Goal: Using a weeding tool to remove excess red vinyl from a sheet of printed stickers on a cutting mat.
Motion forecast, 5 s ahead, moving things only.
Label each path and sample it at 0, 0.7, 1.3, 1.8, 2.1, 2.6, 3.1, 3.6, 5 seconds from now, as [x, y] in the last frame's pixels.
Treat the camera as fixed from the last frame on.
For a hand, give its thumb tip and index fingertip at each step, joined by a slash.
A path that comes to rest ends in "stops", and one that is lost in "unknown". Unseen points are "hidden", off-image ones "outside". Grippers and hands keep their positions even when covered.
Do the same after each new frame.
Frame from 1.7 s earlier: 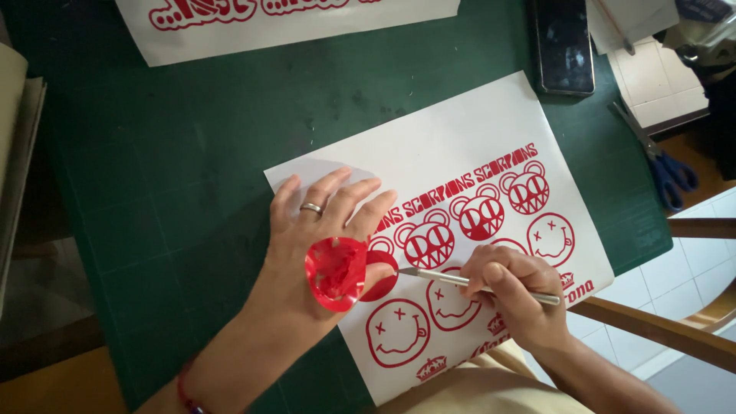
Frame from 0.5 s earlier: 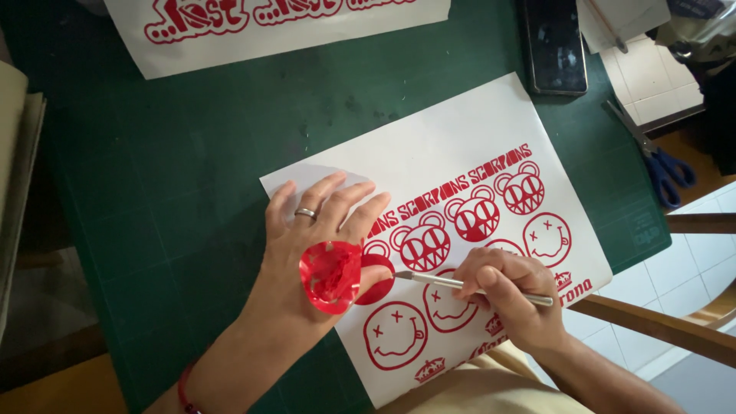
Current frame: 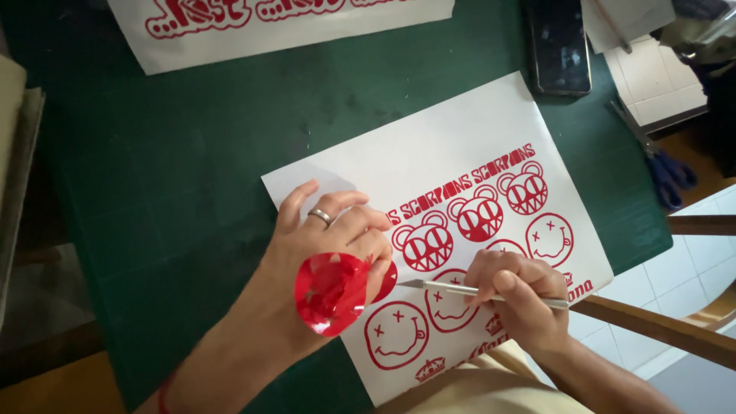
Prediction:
silver craft knife: [482, 293] [479, 292] [478, 292] [484, 287] [478, 297] [475, 295] [472, 297] [477, 299] [473, 305]
wad of red vinyl scraps: [332, 292] [337, 294] [352, 289] [345, 297] [334, 294] [342, 291] [348, 287] [344, 300] [351, 296]
left hand: [386, 261]/[384, 253] [374, 280]/[385, 241] [387, 276]/[385, 239] [389, 269]/[388, 265] [371, 265]/[374, 246] [368, 276]/[374, 247] [371, 256]/[374, 243] [367, 270]/[373, 267] [379, 268]/[375, 257]
right hand: [500, 273]/[481, 298] [489, 272]/[471, 296] [486, 274]/[470, 297] [503, 270]/[486, 295] [489, 279]/[471, 302] [482, 280]/[468, 299] [476, 286]/[460, 303] [495, 285]/[477, 305] [478, 292]/[466, 309]

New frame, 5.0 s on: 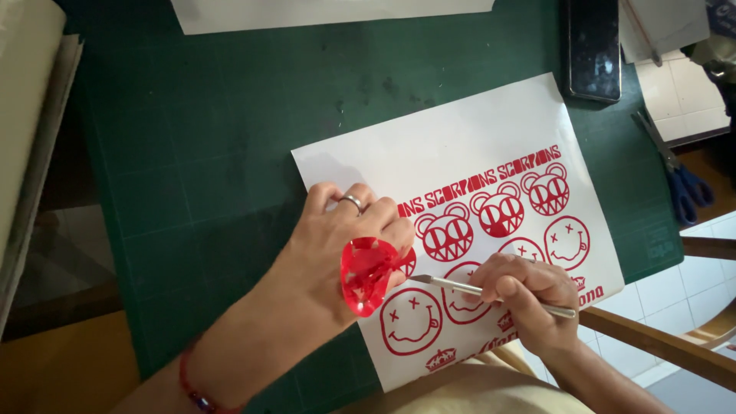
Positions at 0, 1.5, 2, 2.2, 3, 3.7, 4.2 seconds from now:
wad of red vinyl scraps: [368, 275] [362, 268] [368, 269] [369, 267] [359, 262] [359, 260] [370, 270]
left hand: [400, 250]/[394, 240] [383, 268]/[382, 260] [397, 261]/[392, 248] [396, 253]/[386, 252] [399, 267]/[390, 261] [383, 306]/[395, 236] [401, 272]/[390, 248]
right hand: [500, 281]/[483, 298] [506, 266]/[492, 293] [502, 272]/[483, 293] [499, 272]/[481, 293] [510, 271]/[486, 293] [503, 276]/[481, 297] [493, 286]/[473, 305]

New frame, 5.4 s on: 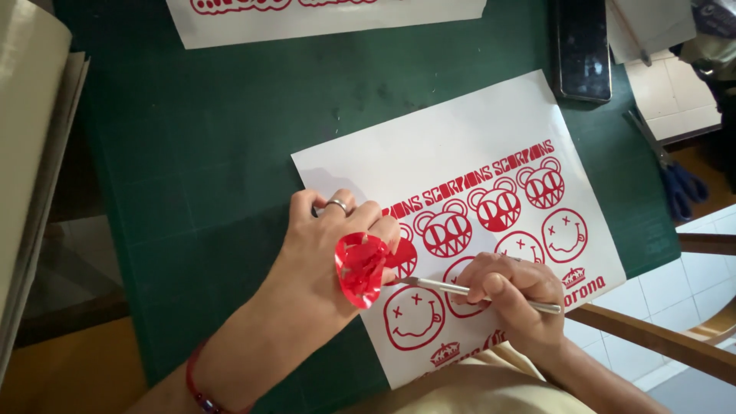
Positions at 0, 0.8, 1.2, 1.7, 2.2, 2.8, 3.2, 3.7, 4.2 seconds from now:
wad of red vinyl scraps: [361, 269] [350, 264] [346, 263] [357, 268] [359, 264] [361, 264] [359, 262] [350, 266] [341, 260]
left hand: [395, 271]/[385, 241] [386, 270]/[387, 258] [381, 266]/[368, 254] [385, 268]/[373, 253] [382, 266]/[377, 251] [382, 260]/[380, 249] [388, 262]/[378, 246] [390, 275]/[387, 263] [370, 268]/[364, 252]
right hand: [487, 279]/[472, 300] [511, 277]/[488, 297] [485, 281]/[473, 300] [479, 282]/[468, 299] [484, 283]/[470, 300] [478, 283]/[467, 302] [478, 286]/[465, 300] [492, 283]/[474, 297] [476, 288]/[466, 304]

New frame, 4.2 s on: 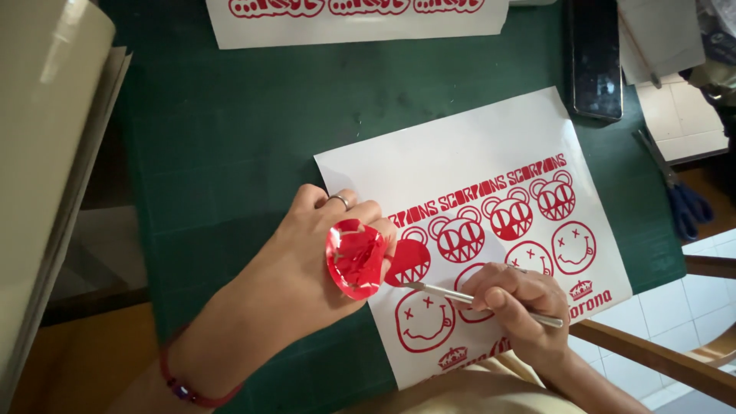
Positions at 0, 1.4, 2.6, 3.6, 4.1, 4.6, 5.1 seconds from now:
silver craft knife: [483, 302] [498, 295] [494, 301] [483, 301] stops
wad of red vinyl scraps: [357, 258] [336, 248] [335, 240] [336, 240] [372, 261] stops
left hand: [385, 267]/[380, 251] [353, 271]/[384, 183] [369, 241]/[380, 166] [364, 232]/[384, 159] [401, 244]/[419, 194] [399, 243]/[416, 193] [406, 255]/[415, 195]
right hand: [489, 292]/[477, 308] [520, 280]/[498, 301] [505, 286]/[485, 302] [489, 289]/[476, 304] stops

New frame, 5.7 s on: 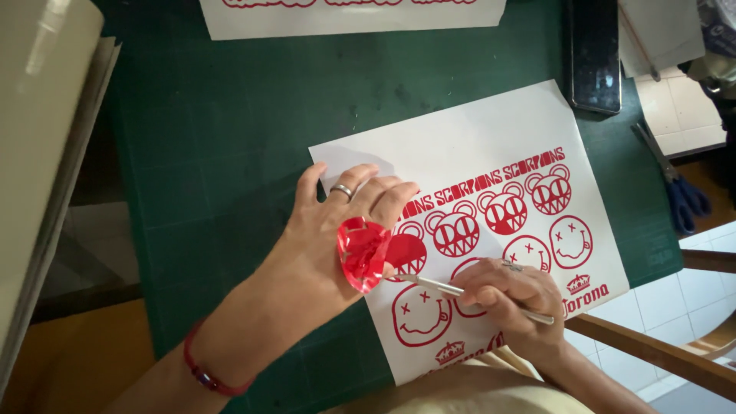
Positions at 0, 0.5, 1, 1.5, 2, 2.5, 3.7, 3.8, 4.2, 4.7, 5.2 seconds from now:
silver craft knife: [475, 297] [483, 288] [476, 296] [477, 297] [484, 293] [483, 291] [491, 291] [490, 289] [486, 288] stops
wad of red vinyl scraps: [362, 253] [360, 262] [360, 260] [335, 241] [301, 211] [269, 175] [279, 164] [282, 165] [288, 169] stops
left hand: [397, 244]/[410, 191] [387, 263]/[440, 222] [383, 246]/[389, 231] [341, 249]/[380, 154] [345, 235]/[344, 121] [329, 187]/[299, 83] [358, 186]/[353, 136] [354, 182]/[349, 123] [354, 183]/[352, 124] [350, 189]/[355, 142] [354, 187]/[360, 123]
right hand: [480, 288]/[464, 298] [499, 293]/[477, 295] [480, 288]/[467, 297] [486, 287]/[469, 298] [489, 282]/[470, 295] [490, 281]/[470, 295] [506, 280]/[483, 295] [502, 279]/[483, 291] [496, 280]/[476, 290] [492, 278]/[475, 291] [489, 279]/[472, 289]

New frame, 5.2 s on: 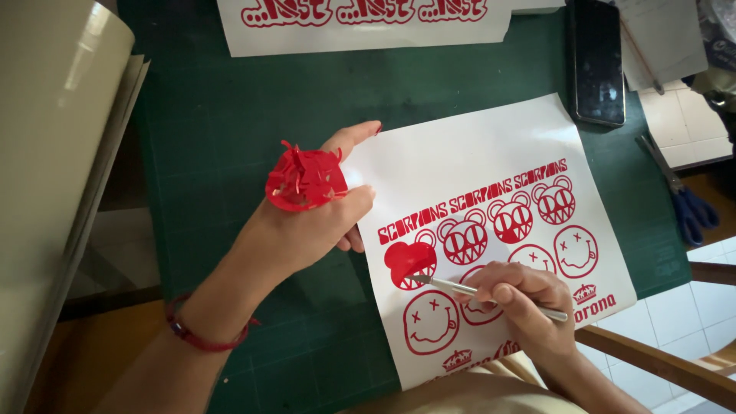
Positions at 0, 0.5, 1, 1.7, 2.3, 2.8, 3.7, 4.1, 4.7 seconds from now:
silver craft knife: [490, 297] [486, 297] [479, 299] stops
wad of red vinyl scraps: [306, 179] [306, 177] [308, 181] [367, 257] [355, 249] stops
left hand: [365, 196]/[371, 135] [359, 194]/[361, 136] [358, 198]/[360, 129] [398, 237]/[416, 174] [387, 252]/[406, 175] [400, 255]/[408, 179] [390, 259]/[402, 176] [396, 258]/[404, 175] [394, 267]/[403, 177]
right hand: [496, 287]/[479, 297] [492, 290]/[477, 300] [481, 293]/[467, 301] [475, 296]/[460, 299] [479, 291]/[460, 298] [472, 298]/[456, 303] [484, 295]/[466, 300] [477, 293]/[456, 298] [476, 296]/[459, 303]

